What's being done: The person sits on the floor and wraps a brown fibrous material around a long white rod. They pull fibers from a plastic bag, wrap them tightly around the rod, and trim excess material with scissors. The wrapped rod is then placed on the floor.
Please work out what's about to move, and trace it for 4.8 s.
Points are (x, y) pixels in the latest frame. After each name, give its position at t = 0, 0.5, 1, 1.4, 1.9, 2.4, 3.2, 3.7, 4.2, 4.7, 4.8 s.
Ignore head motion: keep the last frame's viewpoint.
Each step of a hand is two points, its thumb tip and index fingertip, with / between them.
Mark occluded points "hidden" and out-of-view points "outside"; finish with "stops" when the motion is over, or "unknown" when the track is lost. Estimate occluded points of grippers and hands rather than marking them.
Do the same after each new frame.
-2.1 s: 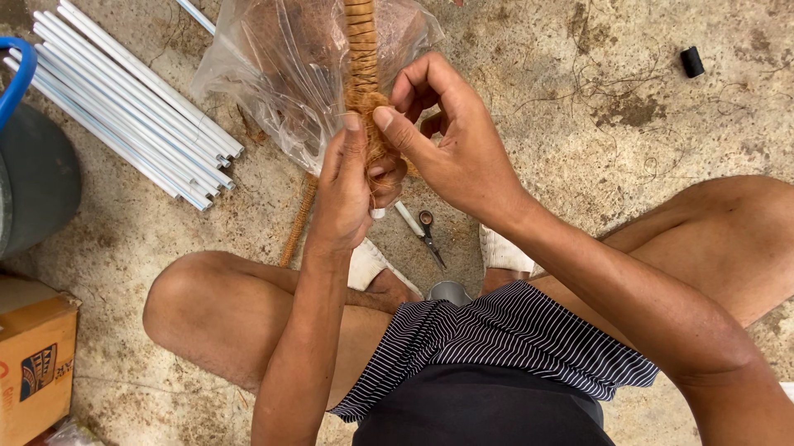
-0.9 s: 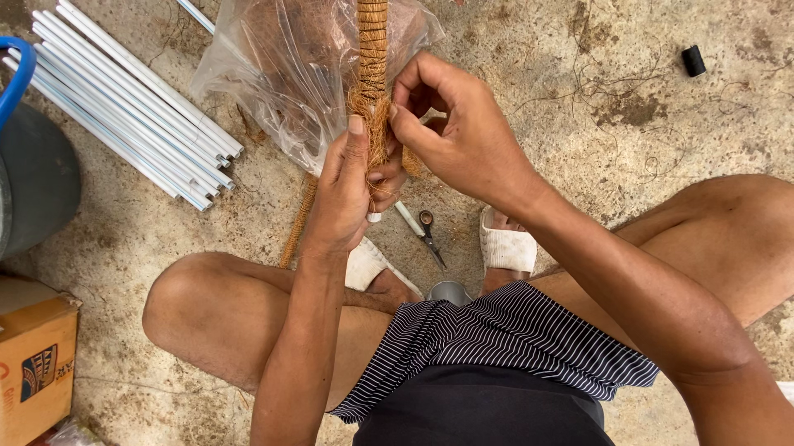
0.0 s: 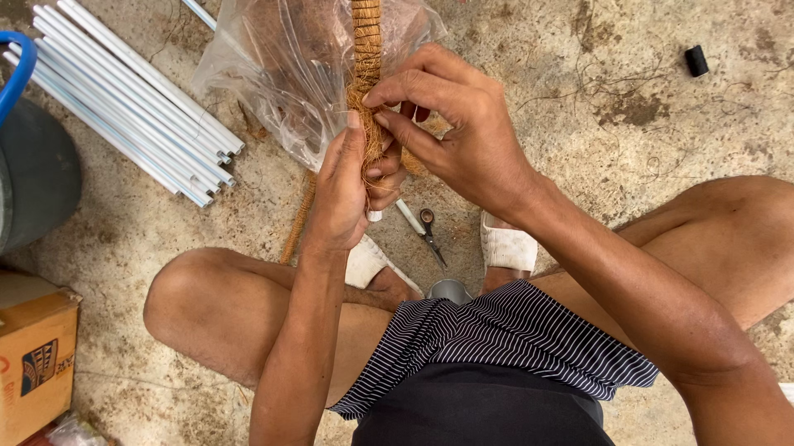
fiber-wrapped rod: (367, 77) (362, 80) (371, 81) (378, 76) (379, 78) (417, 78) (450, 57) (502, 78) (552, 177) (562, 144) (571, 123)
left hand: (349, 117)/(392, 141) (335, 116)/(382, 152) (364, 120)/(385, 153) (363, 117)/(383, 160) (368, 119)/(386, 158) (395, 145)/(402, 176) (405, 160)/(402, 188) (411, 200)/(410, 190) (440, 286)/(415, 215) (435, 245)/(419, 211) (434, 239)/(423, 212)
right hand: (382, 119)/(371, 106) (378, 122)/(371, 112) (392, 113)/(393, 105) (389, 120)/(405, 114) (388, 116)/(398, 103) (410, 135)/(395, 131) (413, 159)/(405, 145) (416, 193)/(411, 184) (453, 271)/(459, 271) (445, 239)/(447, 238) (439, 224)/(438, 230)

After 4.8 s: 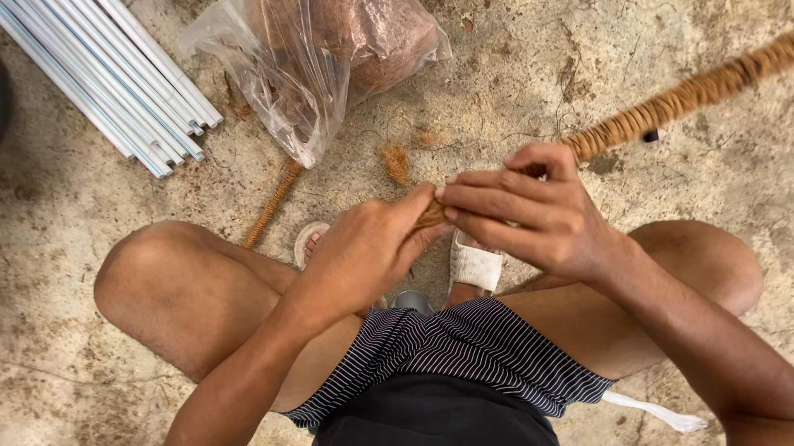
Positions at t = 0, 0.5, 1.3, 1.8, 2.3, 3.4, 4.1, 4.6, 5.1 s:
fiber-wrapped rod: (593, 141) (499, 107) (365, 65) (360, 47) (382, 40) (389, 51) (391, 57) (413, 64) (421, 69)
black thread spool: (650, 135) (650, 135) (650, 135) (650, 135) (650, 135) (649, 104) (646, 158) (675, 191) (675, 191)
left hand: (448, 234)/(436, 208) (423, 198)/(418, 203) (364, 112)/(359, 137) (352, 113)/(347, 140) (356, 124)/(353, 136) (369, 124)/(366, 133) (376, 133)/(374, 137) (399, 132)/(398, 145) (409, 135)/(408, 144)
right hand: (455, 220)/(452, 226) (623, 72)/(576, 81) (491, 181)/(494, 183) (623, 128)/(629, 123) (490, 145)/(486, 140) (419, 187)/(422, 198) (432, 178)/(440, 189) (387, 225)/(397, 236) (395, 223)/(396, 235)

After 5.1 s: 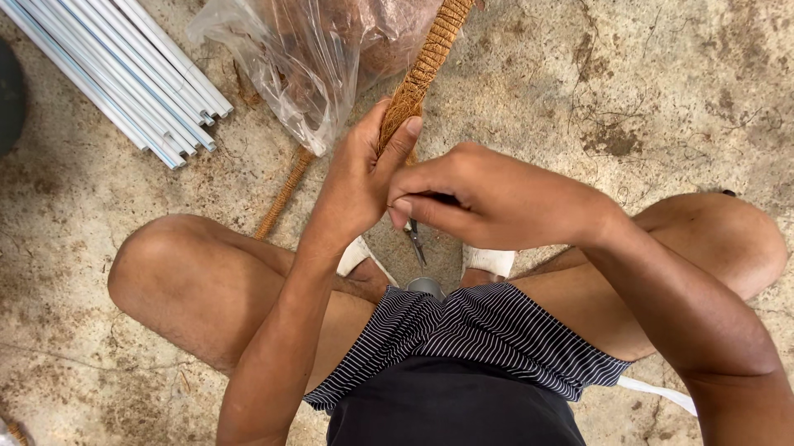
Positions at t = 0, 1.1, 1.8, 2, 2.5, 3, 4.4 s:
fiber-wrapped rod: (432, 55) (188, 90) (347, 64) (406, 67) (530, 100) (567, 101) (593, 134)
left hand: (419, 125)/(417, 134) (217, 80)/(220, 35) (358, 91)/(374, 100) (401, 121)/(407, 136) (445, 182)/(430, 169) (449, 194)/(440, 177) (448, 218)/(431, 203)
right hand: (407, 218)/(407, 230) (603, 68)/(597, 82) (440, 193)/(449, 205) (425, 195)/(427, 202) (485, 140)/(476, 145) (442, 156)/(442, 162) (434, 104)/(437, 111)

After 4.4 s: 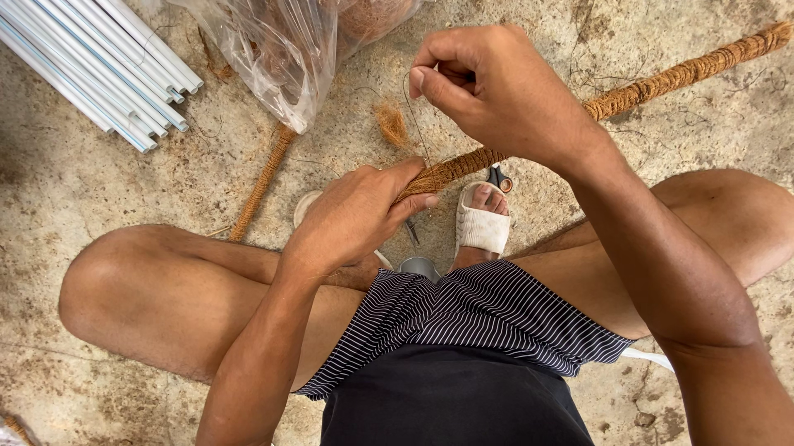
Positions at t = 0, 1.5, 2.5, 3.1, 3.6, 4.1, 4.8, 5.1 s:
fiber-wrapped rod: (593, 110) (582, 143) (563, 156) (561, 160) (570, 164) (579, 92) (492, 84) (483, 80)
thin black thread: (414, 118) (418, 101) (411, 102) (417, 104) (427, 115) (419, 165) (425, 137) (428, 161)
left hand: (434, 205)/(417, 189) (436, 215)/(419, 199) (436, 216)/(419, 202) (436, 220)/(421, 193) (436, 217)/(418, 210) (420, 194)/(417, 190) (421, 166)/(405, 167) (417, 161)/(410, 168)
right hand: (416, 79)/(420, 87) (429, 13)/(421, 50) (436, 13)/(410, 54) (425, 7)/(392, 18) (419, 52)/(419, 53) (479, 138)/(478, 137) (424, 200)/(445, 199) (430, 183)/(449, 209)

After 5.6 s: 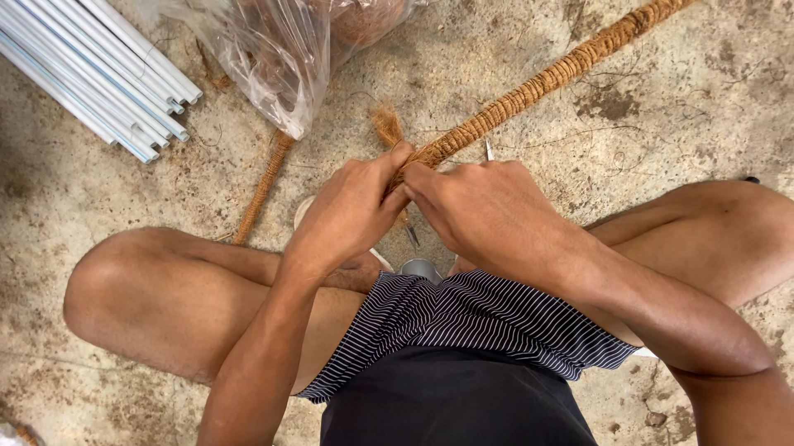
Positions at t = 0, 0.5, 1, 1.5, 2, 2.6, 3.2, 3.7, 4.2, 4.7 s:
fiber-wrapped rod: (533, 90) (517, 91) (506, 86) (507, 88) (518, 87) (516, 88) (498, 87) (470, 81) stops
thin black thread: (424, 140) (429, 132) (425, 170) (431, 126) (433, 127) (430, 131) (428, 158) (427, 163) (426, 153) (428, 152)
left hand: (413, 183)/(411, 172) (428, 180)/(417, 188) (425, 168)/(417, 180) (421, 178)/(410, 179) (423, 185)/(408, 154) (418, 185)/(407, 170) (428, 171)/(415, 179) (416, 152)/(418, 162) (419, 164)/(428, 180) (424, 165)/(431, 173)
right hand: (417, 192)/(429, 197) (439, 187)/(456, 206) (431, 191)/(448, 192) (433, 170)/(448, 190) (431, 165)/(449, 184) (442, 178)/(463, 180) (444, 188)/(465, 182) (432, 187)/(457, 202) (429, 171)/(446, 195) (433, 168)/(440, 190)

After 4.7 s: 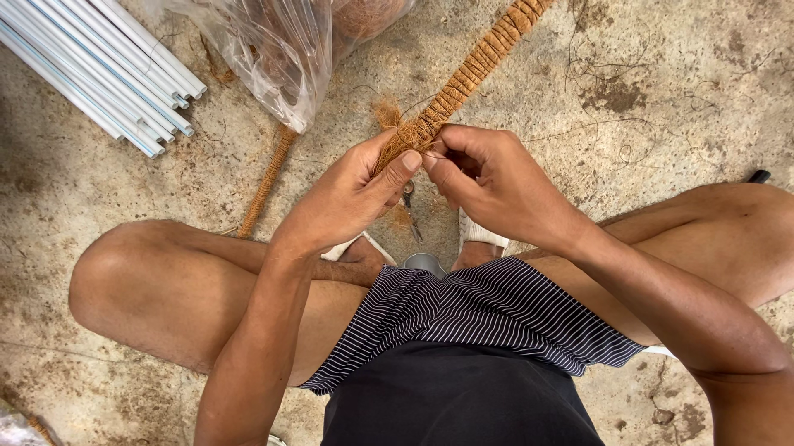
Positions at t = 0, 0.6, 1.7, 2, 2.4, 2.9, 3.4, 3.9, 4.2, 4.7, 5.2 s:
fiber-wrapped rod: (471, 74) (487, 76) (492, 71) (439, 144) (462, 79) (317, 47) (394, 43) (432, 48) (417, 118) (469, 54) (446, 88)
thin black thread: (424, 146) (429, 131) (437, 127) hidden hidden hidden hidden (419, 82) (367, 111) (390, 124) (393, 126)
left hand: (421, 159)/(428, 168) (431, 166)/(417, 143) (426, 149)/(411, 133) (439, 162)/(419, 152) (409, 146)/(400, 145) (304, 93)/(310, 93) (361, 113)/(353, 95) (385, 129)/(375, 127) (415, 143)/(393, 127) stops
right hand: (430, 162)/(437, 185) (427, 142)/(426, 175) (449, 137)/(462, 165) (424, 70)/(420, 102) (466, 67)/(474, 62) (546, 131)/(529, 143) (457, 61)/(435, 31) (441, 90)/(436, 115) (377, 78)/(391, 105) (406, 119)/(421, 143) (457, 34)/(471, 86)

